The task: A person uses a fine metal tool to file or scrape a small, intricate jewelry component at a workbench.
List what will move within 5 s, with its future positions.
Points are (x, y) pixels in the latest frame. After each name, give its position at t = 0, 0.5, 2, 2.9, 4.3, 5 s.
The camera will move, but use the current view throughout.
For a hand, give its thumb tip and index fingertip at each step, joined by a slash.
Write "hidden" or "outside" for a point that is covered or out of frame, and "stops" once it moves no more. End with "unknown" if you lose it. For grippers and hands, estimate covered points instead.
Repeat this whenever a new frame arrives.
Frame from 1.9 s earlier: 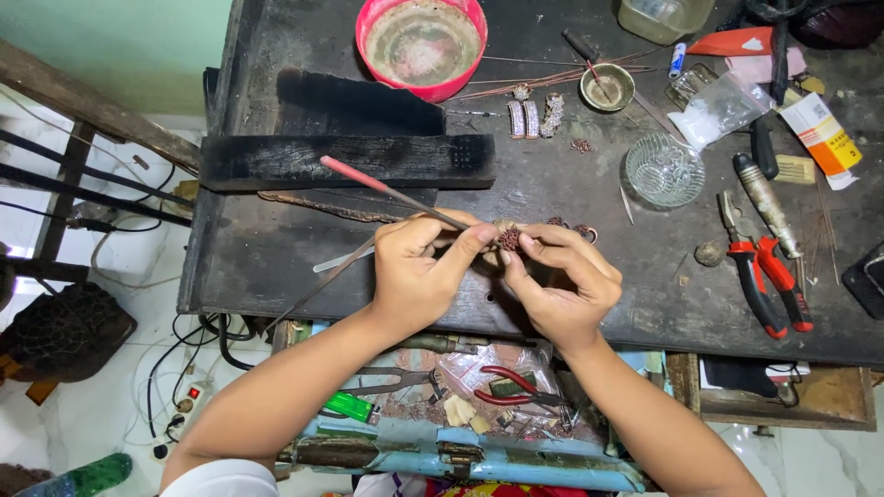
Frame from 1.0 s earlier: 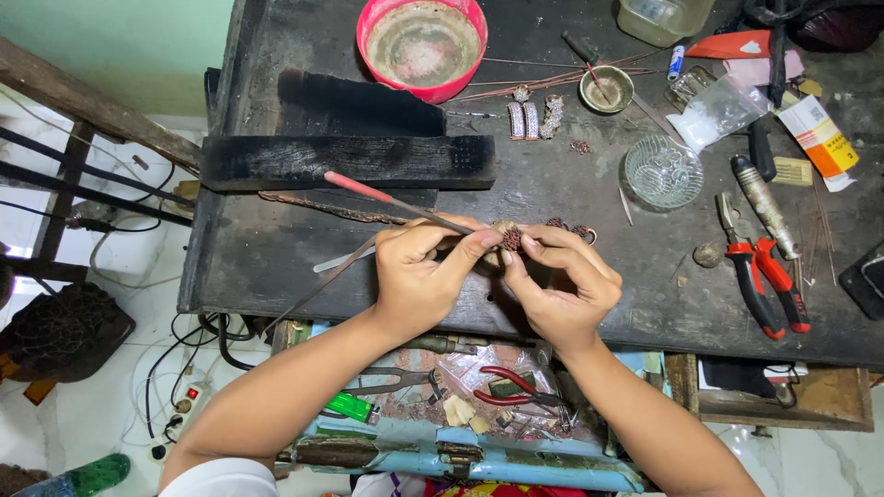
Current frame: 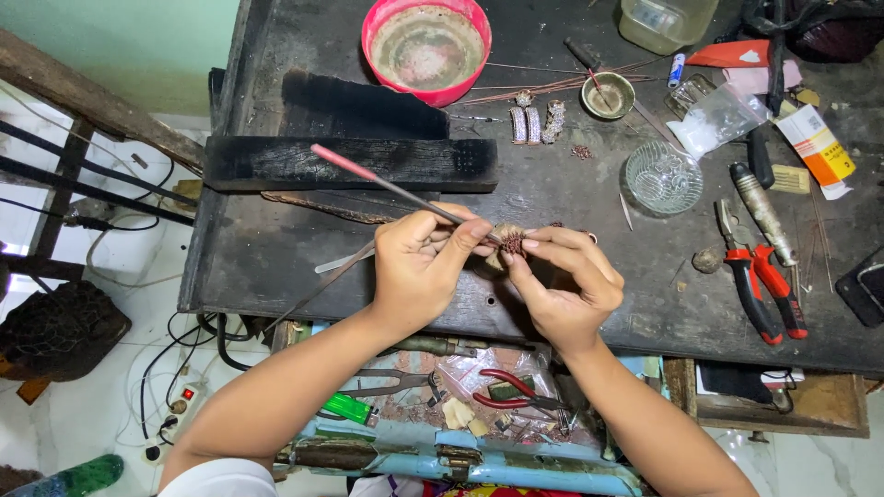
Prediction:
thin metal file with red handle: (406, 195) (411, 209) (431, 228) (402, 193) (425, 218) (428, 221)
left hand: (481, 221)/(479, 221) (492, 227)/(488, 229) (499, 239)/(504, 237) (478, 219)/(479, 222) (498, 233)/(498, 240) (498, 236)/(498, 239)

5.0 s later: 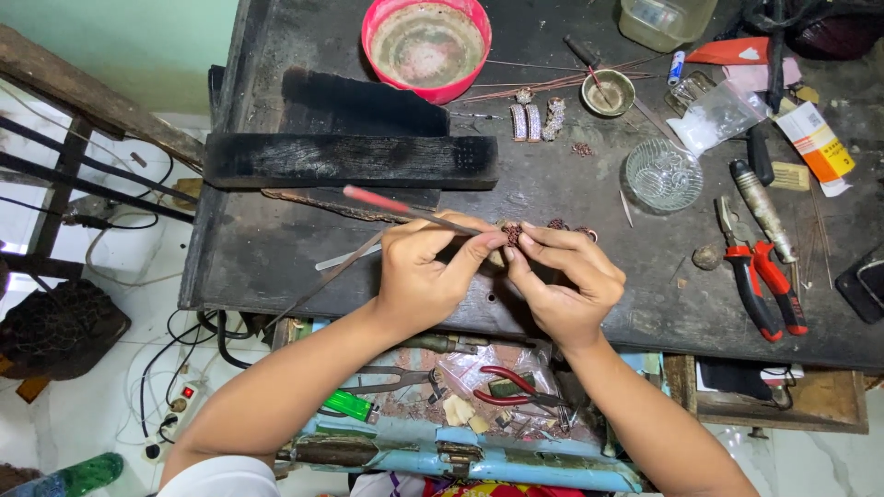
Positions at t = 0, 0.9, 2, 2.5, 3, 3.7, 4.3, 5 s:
thin metal file with red handle: (430, 217) (428, 211) (440, 233) (440, 226) (396, 186) (399, 194) (404, 224) (415, 222)
left hand: (500, 231)/(499, 235) (500, 229)/(497, 236) (504, 239)/(497, 242) (502, 234)/(502, 237) (475, 212)/(479, 217) (476, 218)/(478, 216) (493, 234)/(491, 236) (494, 235)/(496, 240)

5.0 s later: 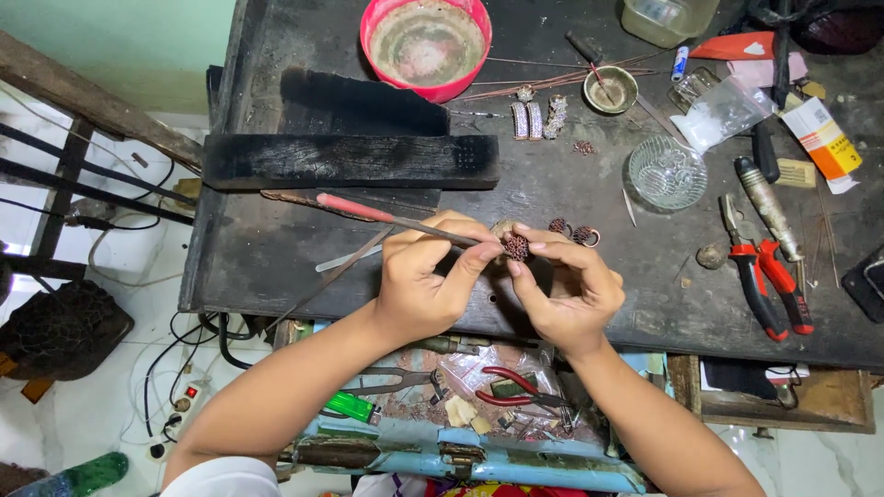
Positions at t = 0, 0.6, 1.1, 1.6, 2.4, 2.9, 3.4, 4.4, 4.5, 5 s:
thin metal file with red handle: (414, 225) (435, 230) (429, 245) (427, 263) (398, 285) (411, 246) (421, 241) (399, 232) (400, 232) (428, 246)
left hand: (495, 238)/(496, 243) (508, 244)/(499, 248) (509, 249)/(498, 255) (508, 250)/(487, 264) (487, 253)/(492, 252) (498, 241)/(491, 247) (504, 240)/(497, 248) (492, 234)/(485, 248) (493, 235)/(486, 246) (504, 239)/(497, 250)

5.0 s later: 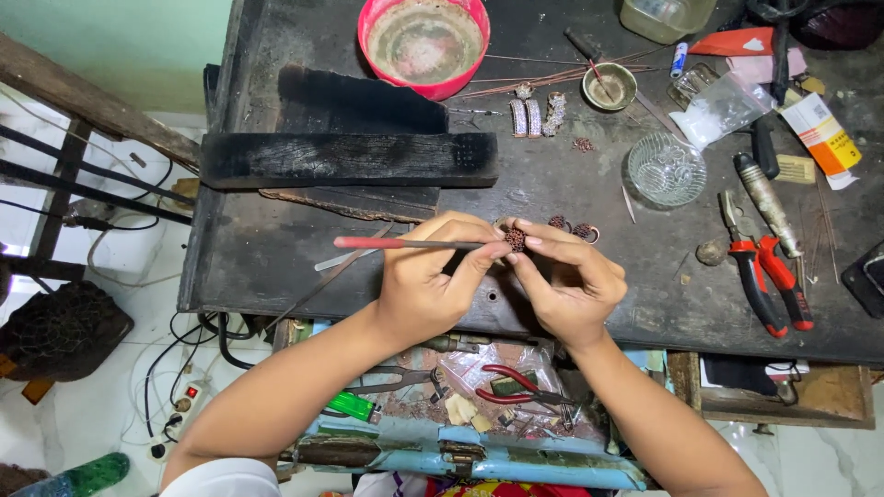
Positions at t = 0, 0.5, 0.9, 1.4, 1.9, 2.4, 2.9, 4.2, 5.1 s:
thin metal file with red handle: (427, 244) (432, 249) (433, 252) (433, 249) (404, 219) (408, 206) (405, 197) (423, 221) (425, 234)
left hand: (503, 237)/(496, 248) (507, 242)/(500, 251) (506, 243)/(499, 252) (502, 242)/(496, 246) (488, 227)/(487, 229) (486, 223)/(488, 222) (484, 222)/(485, 222) (503, 233)/(495, 245) (499, 239)/(498, 249)

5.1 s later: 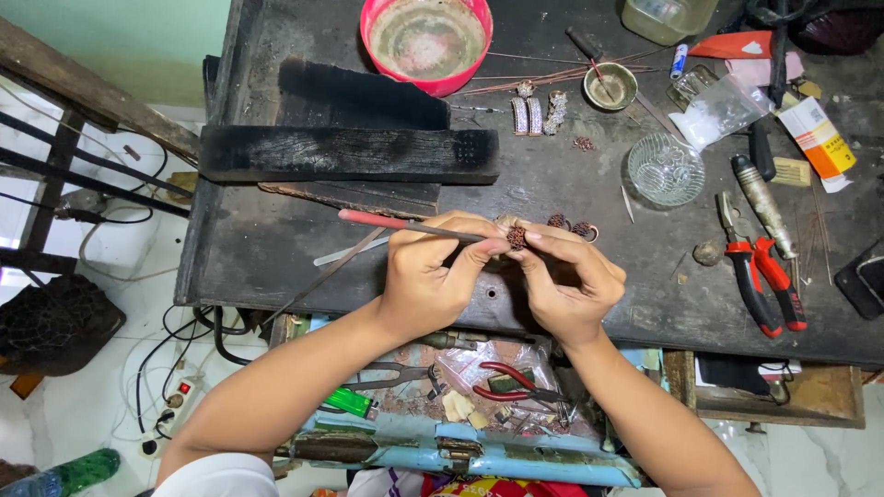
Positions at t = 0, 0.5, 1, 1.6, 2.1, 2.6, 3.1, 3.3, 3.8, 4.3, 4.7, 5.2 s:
thin metal file with red handle: (428, 229) (427, 209) (409, 187) (425, 210) (427, 220) (431, 225) (428, 221) (419, 212) (408, 202) (424, 209) (426, 220) (397, 207)
left hand: (502, 235)/(501, 245) (495, 224)/(501, 232) (484, 215)/(485, 221) (503, 228)/(501, 235) (499, 231)/(503, 240) (498, 234)/(507, 241) (504, 236)/(503, 238) (499, 234)/(494, 237) (490, 225)/(488, 234) (503, 229)/(497, 238) (501, 233)/(498, 242) (489, 225)/(485, 238)

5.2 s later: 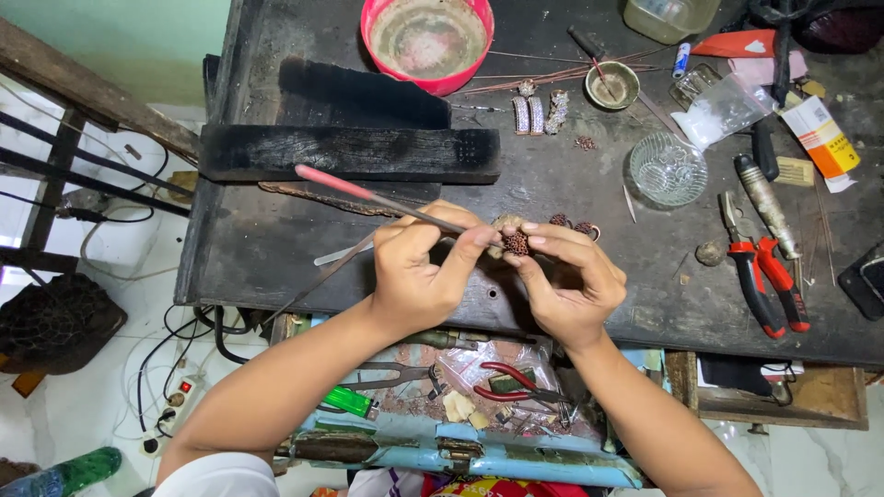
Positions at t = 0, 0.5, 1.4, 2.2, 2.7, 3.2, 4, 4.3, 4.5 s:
thin metal file with red handle: (398, 207) (419, 233) (430, 258) (435, 246) (401, 209) (418, 212) (440, 238) stops
left hand: (490, 225)/(486, 238) (504, 235)/(502, 245) (516, 248)/(497, 256) (512, 242)/(507, 250) (492, 221)/(488, 232) (498, 224)/(494, 237) (514, 241)/(498, 256) (515, 243)/(491, 260) (514, 241)/(497, 256)
right hand: (512, 250)/(530, 243) (509, 251)/(527, 245) (517, 240)/(530, 262) (516, 242)/(524, 258) (508, 245)/(529, 250) stops

